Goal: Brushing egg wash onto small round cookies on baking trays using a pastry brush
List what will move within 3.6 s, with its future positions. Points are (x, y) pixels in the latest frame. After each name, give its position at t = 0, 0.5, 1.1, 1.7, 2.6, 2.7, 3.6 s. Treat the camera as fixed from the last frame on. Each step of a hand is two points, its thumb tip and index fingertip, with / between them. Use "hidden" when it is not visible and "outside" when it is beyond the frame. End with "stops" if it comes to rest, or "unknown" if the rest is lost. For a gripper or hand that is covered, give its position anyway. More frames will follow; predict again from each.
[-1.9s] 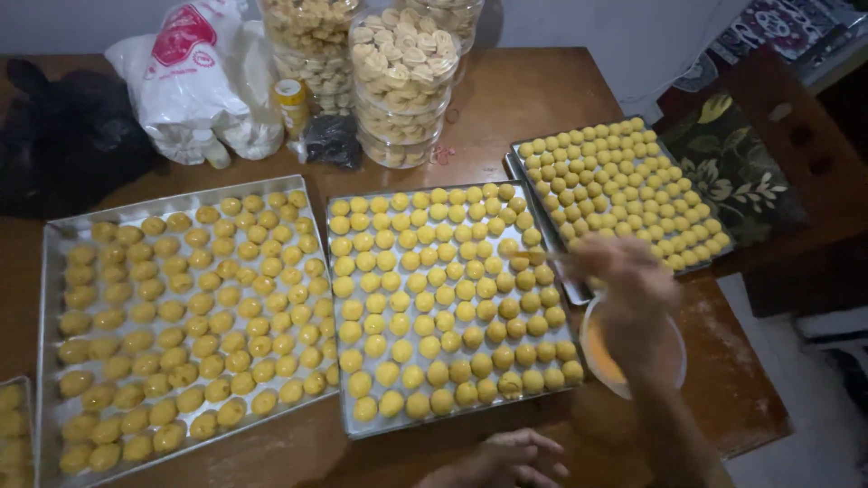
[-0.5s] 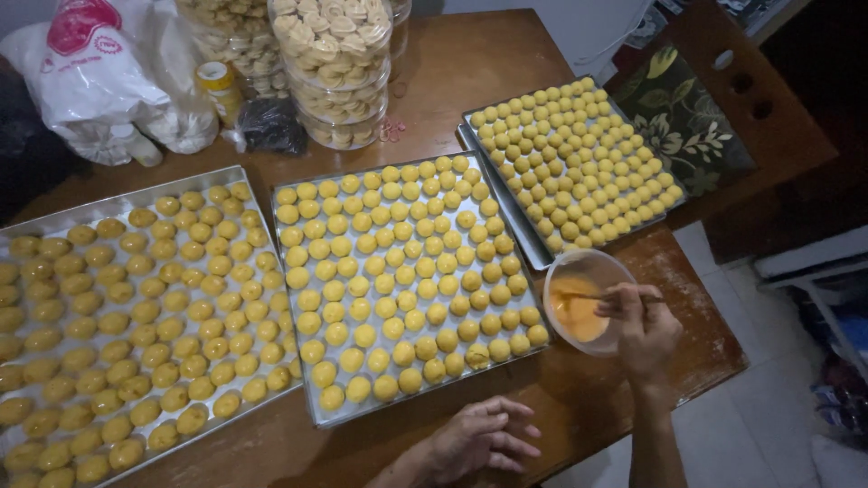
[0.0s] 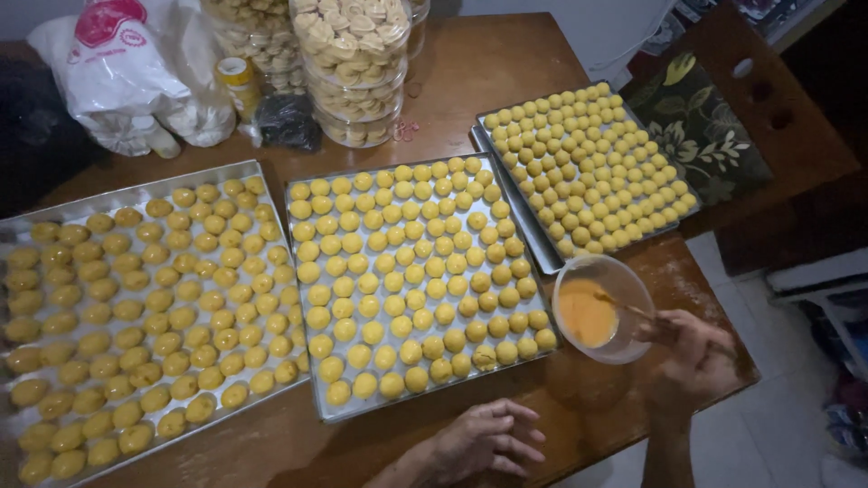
thin wooden-handled pastry brush: (648, 317) (660, 308) (568, 225) (459, 165) (435, 161) (433, 164) (413, 155)
right hand: (700, 321)/(664, 316) (740, 305)/(706, 309) (620, 218)/(597, 226) (479, 141)/(464, 156) (447, 141)/(436, 152) (441, 142)/(429, 156) (417, 132)/(409, 151)

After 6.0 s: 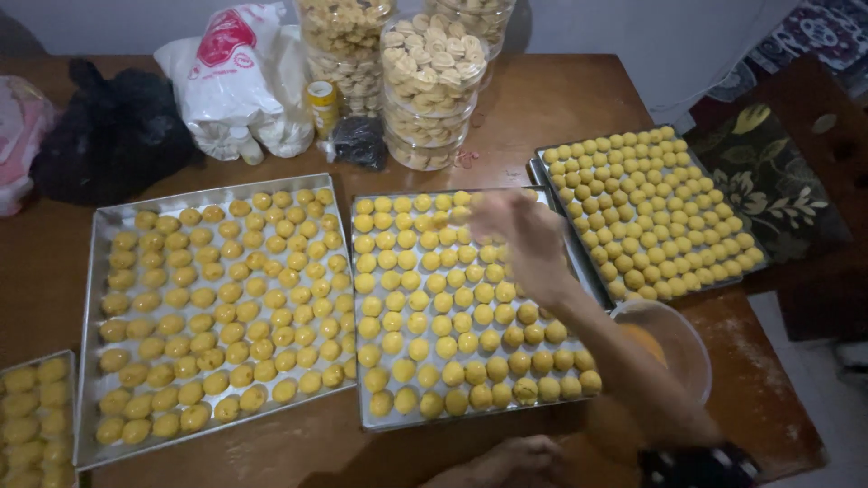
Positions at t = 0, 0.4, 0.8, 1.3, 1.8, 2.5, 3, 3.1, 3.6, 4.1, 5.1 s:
thin wooden-handled pastry brush: (499, 214) (705, 351) (667, 353) (670, 343) (677, 349) (676, 355) (705, 374) (722, 380) (704, 326) (566, 207) (540, 188)
right hand: (487, 199)/(472, 208) (749, 345)/(719, 347) (676, 342)/(667, 348) (679, 337)/(664, 344) (705, 341)/(683, 346) (711, 345)/(686, 351) (731, 397)/(724, 373) (769, 381)/(729, 377) (785, 331)/(750, 332) (603, 191)/(581, 200) (560, 170)/(543, 179)

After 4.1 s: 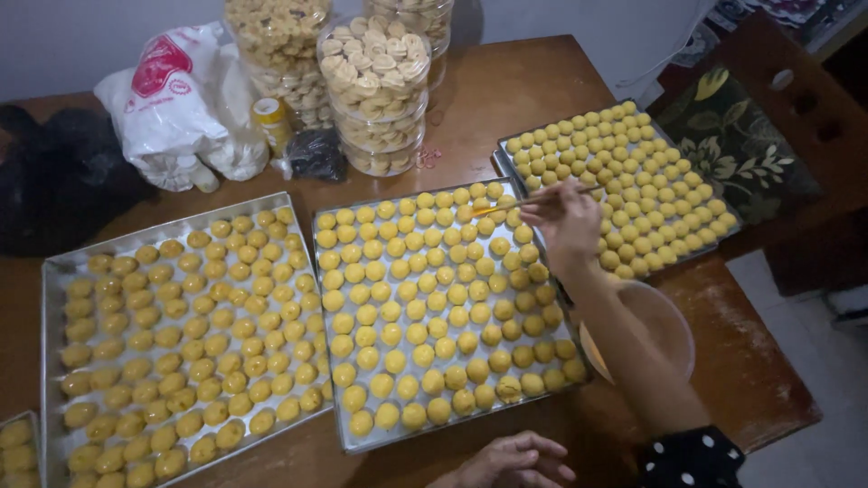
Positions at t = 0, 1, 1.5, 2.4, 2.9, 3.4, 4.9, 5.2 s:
thin wooden-handled pastry brush: (532, 201) (503, 184) (502, 191) (508, 203) (492, 189) (515, 200) (545, 183) (533, 180)
right hand: (567, 180)/(546, 192) (520, 163)/(506, 175) (515, 169)/(500, 183) (518, 180)/(504, 196) (507, 170)/(491, 182) (524, 176)/(508, 193) (555, 161)/(539, 175) (546, 162)/(530, 172)

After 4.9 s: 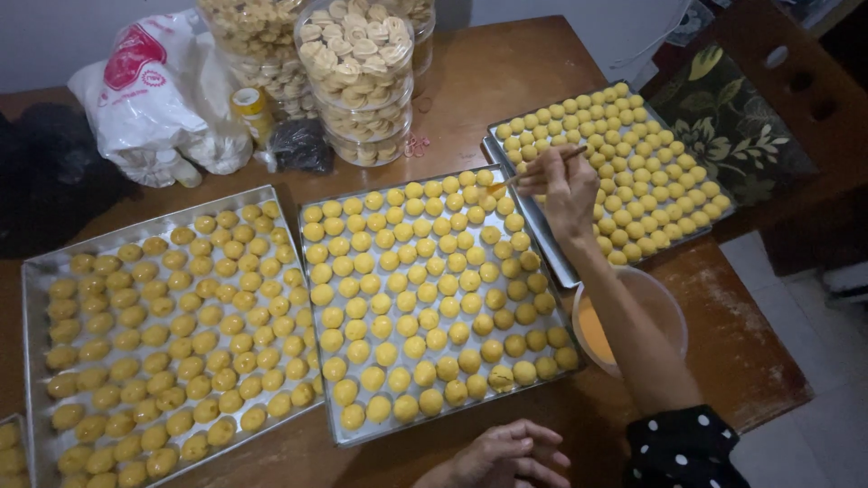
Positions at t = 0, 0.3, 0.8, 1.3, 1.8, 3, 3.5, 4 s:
thin wooden-handled pastry brush: (537, 169) (525, 167) (540, 162) (556, 162) (635, 210) (654, 331) stops
left hand: (534, 446)/(557, 440) (536, 446)/(556, 441) (533, 444)/(556, 441) (535, 445)/(557, 441) (534, 447)/(557, 441) (529, 474)/(548, 457) (485, 450)/(512, 436) (489, 439)/(513, 423)
right hand: (547, 147)/(531, 162) (538, 148)/(522, 159) (558, 137)/(540, 153) (574, 137)/(558, 153) (627, 196)/(616, 206) (666, 314)/(645, 332) (666, 300)/(649, 328) (673, 304)/(662, 321)

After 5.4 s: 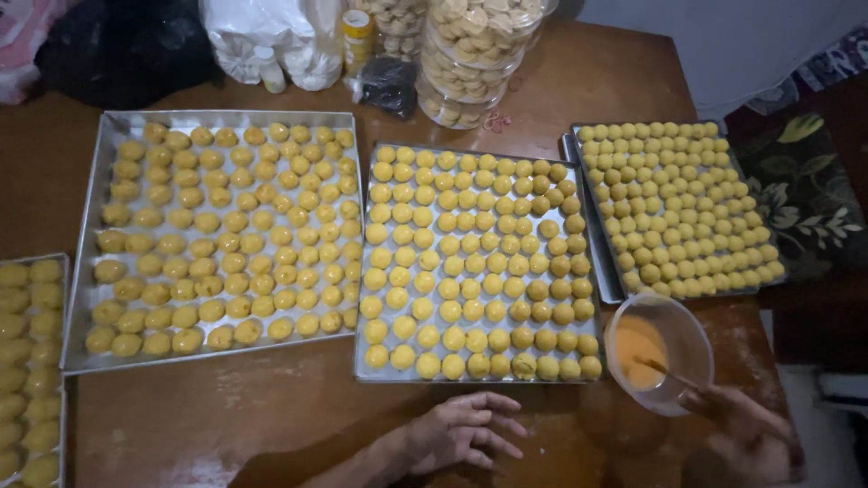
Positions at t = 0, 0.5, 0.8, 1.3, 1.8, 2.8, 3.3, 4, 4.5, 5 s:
thin wooden-handled pastry brush: (703, 389) (727, 393) (722, 405) (630, 274) (524, 186) (498, 166) (495, 175) (463, 165) (442, 168) (432, 184)
right hand: (776, 422)/(723, 391) (799, 429)/(761, 412) (789, 436)/(764, 428) (694, 282)/(668, 284) (559, 174)/(534, 181) (525, 147)/(505, 159) (514, 151)/(491, 166) (479, 144)/(461, 155) (453, 147)/(438, 158) (437, 168)/(425, 179)

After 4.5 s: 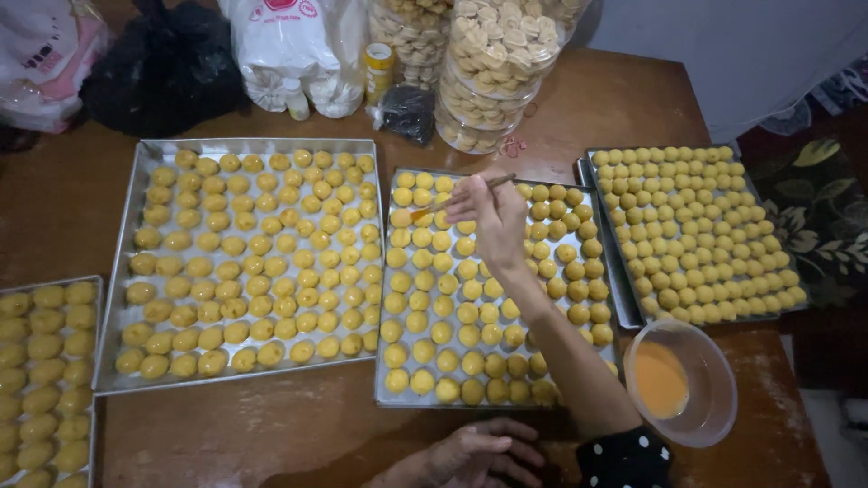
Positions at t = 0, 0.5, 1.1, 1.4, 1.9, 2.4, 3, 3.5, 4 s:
thin wooden-handled pastry brush: (462, 197) (454, 212) (453, 225) (442, 238) (478, 220) (488, 222) (497, 233) (516, 245) (744, 370)
right hand: (474, 177)/(459, 187) (459, 198)/(447, 207) (456, 213)/(444, 220) (447, 224)/(434, 232) (491, 205)/(474, 213) (501, 206)/(484, 214) (516, 213)/(498, 220) (537, 238)/(513, 241) (774, 363)/(750, 364)

